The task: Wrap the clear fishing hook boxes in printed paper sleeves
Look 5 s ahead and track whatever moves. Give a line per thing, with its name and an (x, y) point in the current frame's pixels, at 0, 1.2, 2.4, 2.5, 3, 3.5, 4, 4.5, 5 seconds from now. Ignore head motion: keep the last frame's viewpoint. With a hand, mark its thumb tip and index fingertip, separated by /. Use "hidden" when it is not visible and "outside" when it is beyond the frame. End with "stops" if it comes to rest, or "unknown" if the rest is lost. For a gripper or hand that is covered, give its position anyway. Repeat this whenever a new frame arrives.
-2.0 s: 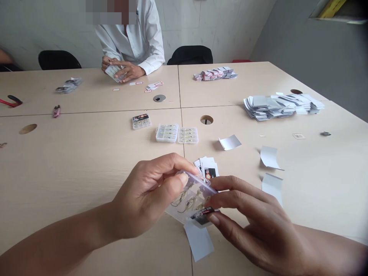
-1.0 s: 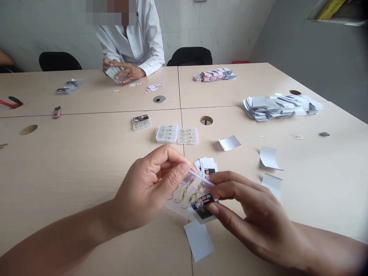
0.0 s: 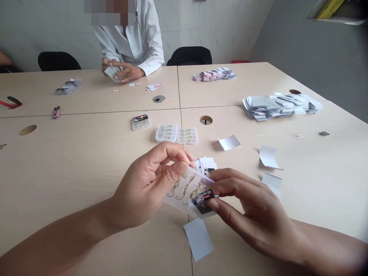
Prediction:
clear plastic fishing hook box: (188, 191) (195, 170) (195, 185) stops
black printed label: (204, 201) (214, 182) (219, 200) (218, 200) (216, 199) stops
white label backing paper: (205, 213) (211, 196) (226, 223) (225, 222) (224, 221) stops
left hand: (185, 160)/(188, 168) (183, 155)/(193, 152) (194, 176)/(206, 158) (194, 180)/(207, 161) (195, 181)/(212, 165) (201, 190)/(218, 168) (203, 191)/(217, 172) (204, 191)/(216, 173) (205, 191)/(219, 174)
right hand: (211, 201)/(210, 201) (217, 177)/(217, 181) (223, 193)/(223, 198) (222, 190)/(219, 193) (220, 193)/(212, 192) (220, 194)/(213, 190) stops

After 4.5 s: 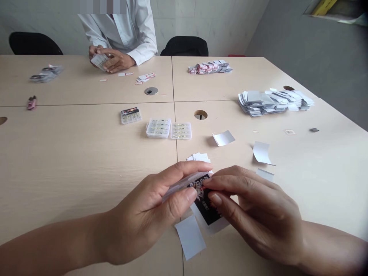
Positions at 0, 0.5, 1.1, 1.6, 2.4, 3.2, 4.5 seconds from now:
black printed label: (207, 201) (206, 200) (206, 200) (206, 200) (207, 202) (208, 202) (212, 208)
white label backing paper: (215, 225) (214, 224) (214, 224) (214, 224) (216, 227) (215, 229) (227, 247)
right hand: (211, 195)/(202, 192) (211, 196)/(202, 191) (209, 196)/(201, 187) (210, 195)/(201, 189) (208, 195)/(200, 187) (211, 193)/(202, 183) (215, 190)/(218, 188)

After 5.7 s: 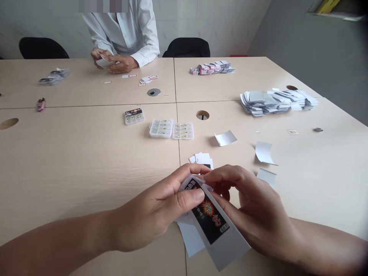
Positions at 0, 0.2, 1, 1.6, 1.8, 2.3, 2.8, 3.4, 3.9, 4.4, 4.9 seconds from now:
clear plastic fishing hook box: (189, 186) (189, 187) (187, 185) (187, 190) (186, 189) (179, 200) (179, 202) (186, 196) stops
black printed label: (207, 211) (207, 211) (203, 207) (198, 201) (199, 203) (192, 191) (193, 197) (197, 204) (195, 198) (193, 198) (193, 194)
white label backing paper: (224, 244) (224, 244) (219, 239) (207, 228) (209, 230) (196, 215) (201, 224) (214, 235) (209, 224) (210, 231) (212, 219)
left hand: (204, 187)/(214, 178) (205, 186)/(213, 181) (203, 182)/(214, 184) (201, 178)/(212, 184) (201, 179)/(211, 184) (191, 157)/(210, 177) (187, 159)/(210, 178) (205, 188)/(211, 185) (202, 181)/(209, 181) (206, 202)/(208, 185) (207, 189)/(206, 182)
right hand: (207, 193)/(207, 189) (209, 191)/(209, 188) (211, 192)/(210, 189) (205, 195)/(208, 188) (211, 191)/(215, 197) (211, 192)/(208, 197) (212, 194)/(207, 199) (215, 195)/(206, 202) (209, 198)/(205, 198) (215, 195)/(202, 200) (215, 196)/(204, 201)

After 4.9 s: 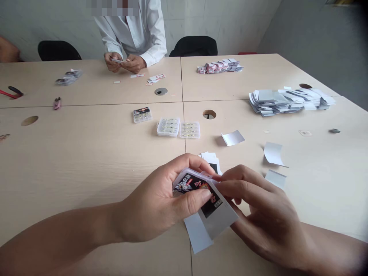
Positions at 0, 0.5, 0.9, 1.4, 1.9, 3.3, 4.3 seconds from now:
clear plastic fishing hook box: (194, 192) (193, 193) (193, 190) (192, 189) (191, 186) stops
black printed label: (201, 192) (197, 191) (196, 187) (193, 185) (192, 183) (191, 183) (189, 182)
white label backing paper: (220, 217) (214, 219) (216, 211) (211, 210) (211, 204) (213, 203) (211, 200)
left hand: (215, 187)/(214, 180) (215, 196)/(212, 181) (215, 190)/(212, 179) (213, 190)/(211, 179) (213, 184)/(206, 176) (214, 189)/(209, 178) (214, 185)/(206, 177)
right hand: (223, 195)/(212, 199) (223, 190)/(210, 195) (229, 191)/(214, 198) (222, 191)/(211, 196) stops

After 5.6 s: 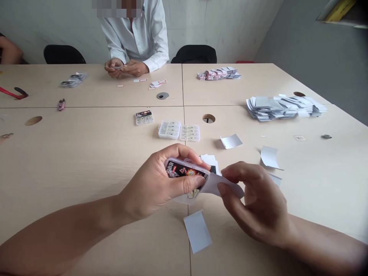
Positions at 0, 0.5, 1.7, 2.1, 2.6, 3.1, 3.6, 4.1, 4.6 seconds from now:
clear plastic fishing hook box: (186, 182) (181, 189) (187, 201) (189, 202) (186, 198) (185, 190) (186, 190) (187, 195) (188, 191)
black printed label: (187, 172) (182, 174) (194, 183) (194, 185) (192, 181) (192, 176) (192, 177) (192, 181) (193, 178)
white label backing paper: (221, 186) (229, 188) hidden (252, 208) hidden hidden hidden hidden hidden
left hand: (211, 176)/(201, 168) (206, 176)/(196, 169) (200, 160)/(206, 169) (201, 159)/(209, 169) (197, 154)/(206, 168) (192, 149)/(203, 163) (191, 147)/(203, 165) (195, 152)/(207, 170) (194, 153)/(204, 166)
right hand: (225, 185)/(224, 181) (232, 182)/(229, 168) (230, 266)/(215, 222) (222, 211)/(218, 186) (217, 228)/(207, 201) (223, 232)/(212, 217) (220, 233)/(209, 219) (218, 246)/(206, 227) (217, 263)/(203, 235)

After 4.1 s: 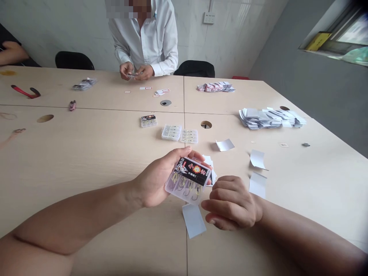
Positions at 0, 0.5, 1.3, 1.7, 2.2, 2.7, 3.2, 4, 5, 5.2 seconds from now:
clear plastic fishing hook box: (187, 180) (188, 179) (189, 175) (187, 171) (186, 171) (188, 160) (194, 161) (196, 165) (196, 169) (196, 169)
black printed label: (192, 170) (193, 169) (193, 166) (190, 163) (189, 162) (190, 152) (196, 153) (198, 157) (197, 160) (198, 160)
white label backing paper: hidden hidden hidden hidden hidden hidden (222, 169) (224, 173) (224, 179) (224, 180)
left hand: (195, 147)/(204, 162) (194, 149)/(201, 160) (193, 162)/(200, 156) (192, 160)/(195, 154) (188, 145)/(197, 155) (184, 132)/(199, 144) (194, 134)/(202, 144) (196, 159)/(205, 147) (192, 167)/(208, 150) (193, 167)/(208, 150)
right hand: (211, 220)/(202, 208) (210, 230)/(199, 214) (206, 225)/(196, 211) (200, 231)/(191, 213) (199, 235)/(193, 217) (205, 196)/(202, 178) (197, 193)/(212, 142) (202, 194)/(212, 160) (202, 196)/(211, 166) (201, 196)/(212, 168)

